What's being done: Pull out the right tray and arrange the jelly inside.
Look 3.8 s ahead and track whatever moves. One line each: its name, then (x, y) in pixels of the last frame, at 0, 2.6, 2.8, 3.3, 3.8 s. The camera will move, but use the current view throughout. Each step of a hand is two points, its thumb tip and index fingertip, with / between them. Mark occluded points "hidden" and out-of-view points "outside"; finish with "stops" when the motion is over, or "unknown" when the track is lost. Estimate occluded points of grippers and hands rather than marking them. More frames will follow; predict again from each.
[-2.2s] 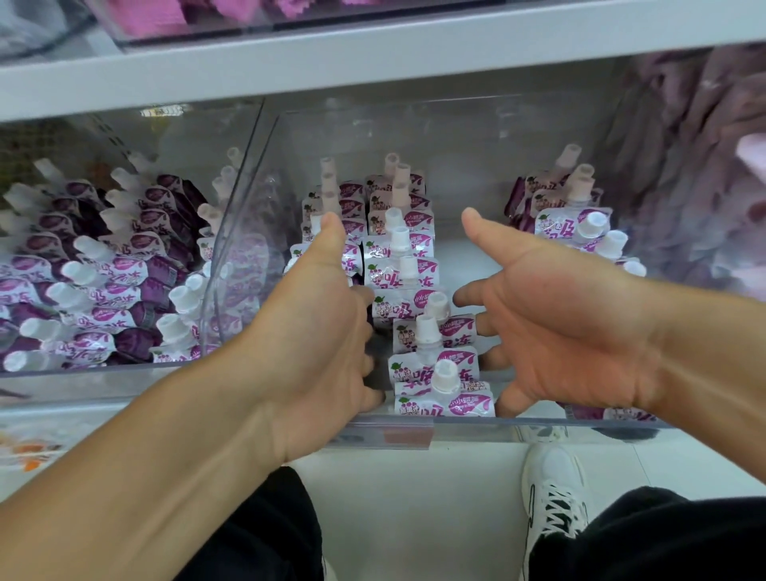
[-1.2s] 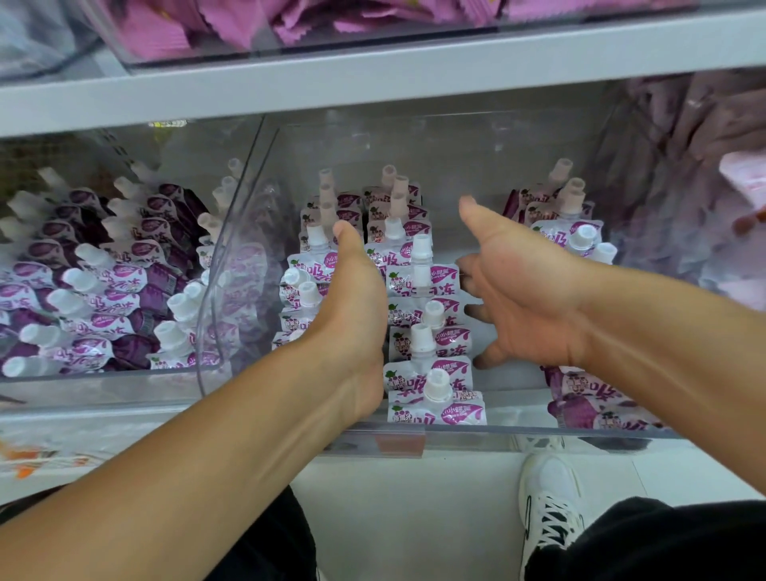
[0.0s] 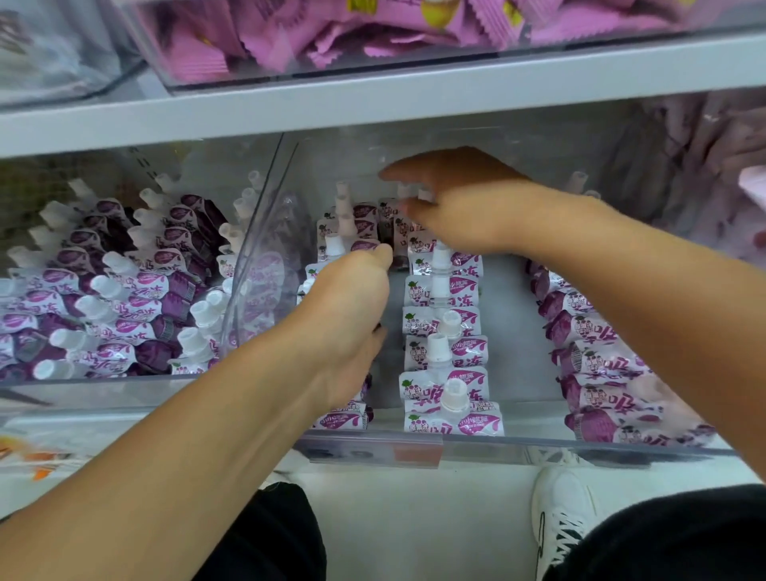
row of purple jelly pouches: (440, 305) (463, 304) stops
left hand: (390, 251)/(379, 255) (413, 255)/(468, 301) (390, 225)/(402, 267) (405, 222)/(465, 256) (404, 214)/(419, 208)
right hand: (398, 197)/(380, 161) (513, 224)/(443, 285) (519, 203)/(498, 240) (497, 171)/(471, 237) (499, 164)/(472, 213)

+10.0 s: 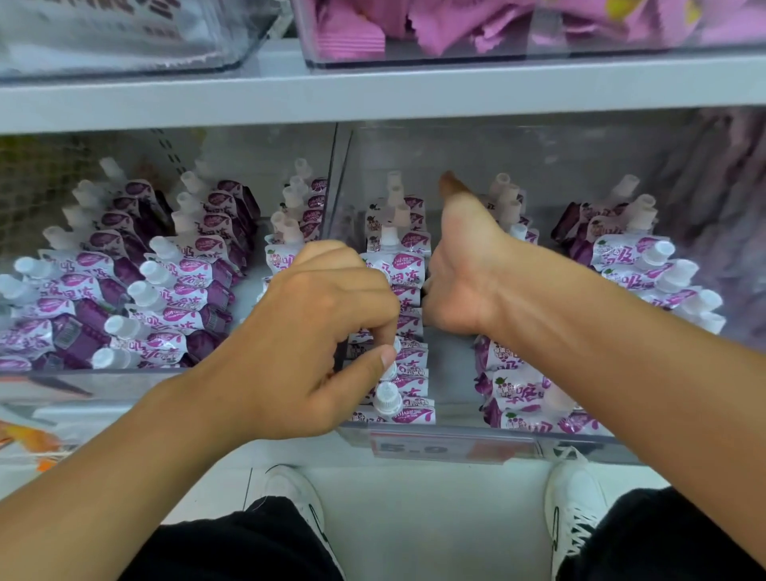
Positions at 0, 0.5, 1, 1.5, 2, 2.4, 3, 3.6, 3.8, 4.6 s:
left hand: (400, 343)/(376, 357) (342, 254)/(350, 255) (447, 302)/(377, 268) (408, 275)/(383, 256) (418, 293)/(395, 256) (409, 289)/(394, 262) (400, 288)/(390, 271) (408, 287)/(396, 269) (409, 284)/(394, 265) (401, 276)/(393, 262)
right hand: (432, 175)/(416, 250) (391, 258)/(403, 261) (414, 269)/(422, 268) (424, 283)/(422, 285) (413, 191)/(388, 260) (415, 154)/(390, 219) (417, 150)/(383, 212) (401, 144)/(390, 203) (403, 148)/(369, 201) (399, 174)/(388, 237)

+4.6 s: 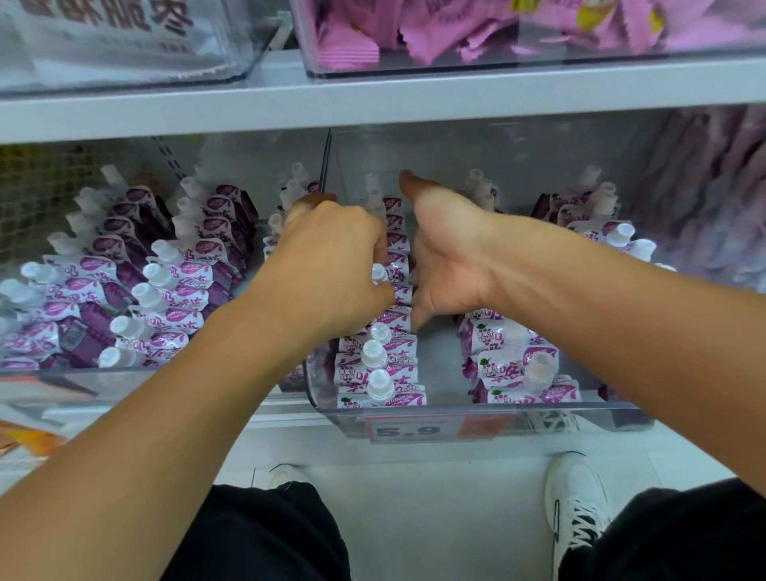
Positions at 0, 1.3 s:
clear plastic tray: (503, 285) (510, 270)
row of purple jelly pouches: (395, 294) (398, 258)
left hand: (396, 272)/(388, 259) (495, 345)/(467, 338)
right hand: (393, 175)/(383, 236) (594, 355)/(619, 349)

